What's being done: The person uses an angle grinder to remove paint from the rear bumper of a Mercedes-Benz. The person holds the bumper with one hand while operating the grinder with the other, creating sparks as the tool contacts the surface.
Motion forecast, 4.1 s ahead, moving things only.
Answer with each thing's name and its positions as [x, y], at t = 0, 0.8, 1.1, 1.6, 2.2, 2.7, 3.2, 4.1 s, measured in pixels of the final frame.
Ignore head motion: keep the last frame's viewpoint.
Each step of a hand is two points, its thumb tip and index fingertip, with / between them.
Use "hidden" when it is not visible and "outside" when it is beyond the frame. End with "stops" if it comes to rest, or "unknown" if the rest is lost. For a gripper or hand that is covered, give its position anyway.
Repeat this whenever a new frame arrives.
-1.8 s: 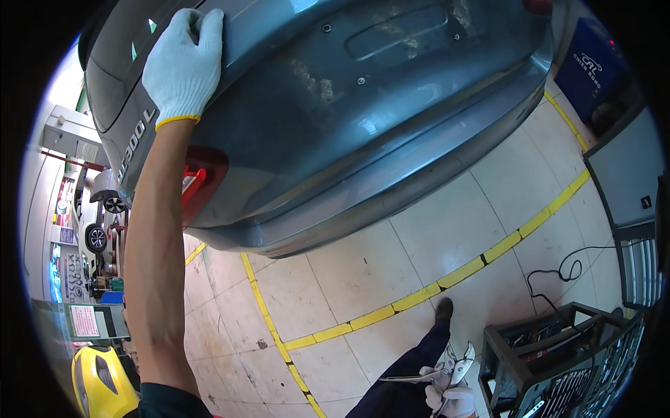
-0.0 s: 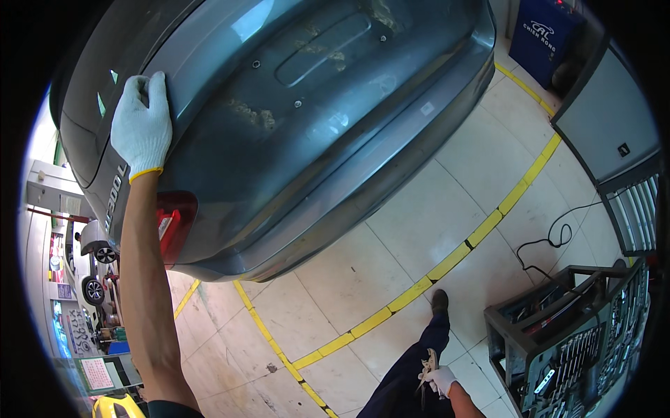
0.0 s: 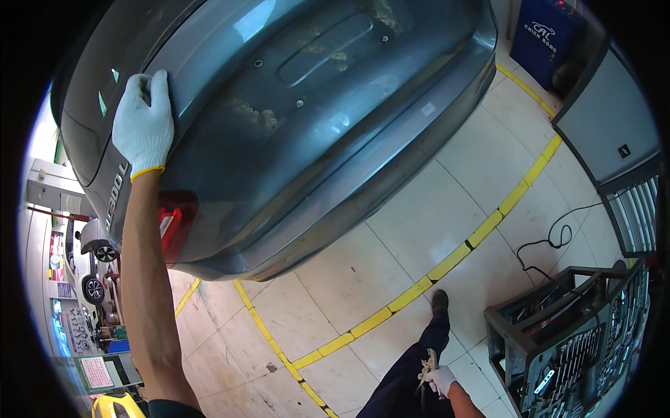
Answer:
silver locking pliers: [428, 369] [429, 369] [430, 371] [422, 366] [414, 369] [421, 370] stops
right hand: [425, 378]/[423, 375] [427, 377]/[426, 376] [429, 378]/[432, 379] [417, 379]/[418, 380] [407, 383]/[410, 384] [412, 379]/[413, 376] stops

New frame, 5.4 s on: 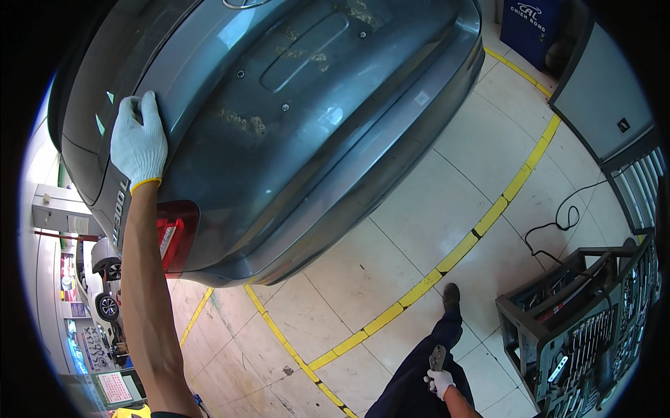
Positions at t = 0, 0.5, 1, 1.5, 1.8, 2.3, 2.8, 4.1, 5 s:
silver locking pliers: [437, 363] [436, 363] [436, 363] [437, 363] [437, 364] [451, 361] outside outside hidden
corded angle grinder with green disc: [606, 365] [606, 365] [606, 365] [606, 365] [606, 365] [606, 365] [606, 365] [624, 302] [451, 132]

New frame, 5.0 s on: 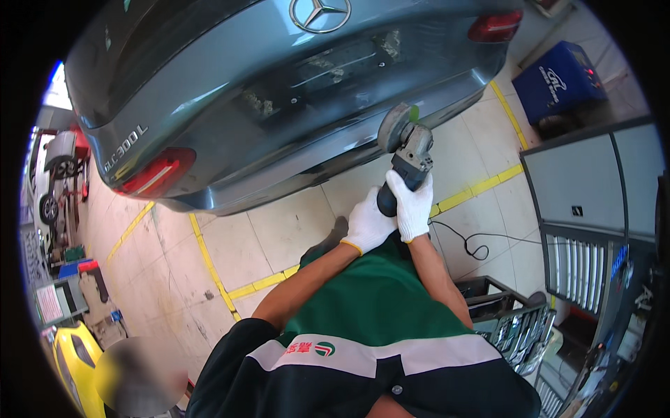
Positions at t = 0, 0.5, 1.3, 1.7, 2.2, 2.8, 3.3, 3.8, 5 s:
corded angle grinder with green disc: [406, 165] [424, 164] [291, 166] [296, 156] [303, 156] [306, 150] stops
left hand: [403, 215]/[384, 195] [417, 214]/[401, 192] [304, 218]/[285, 200] [318, 208]/[296, 193] [334, 203]/[310, 192] [344, 195]/[320, 183] [345, 193]/[321, 182] stops
right hand: [391, 172]/[406, 161] [419, 176]/[417, 159] [272, 181]/[277, 180] [280, 173]/[284, 171] [289, 173]/[295, 168] [292, 170]/[306, 156] unknown

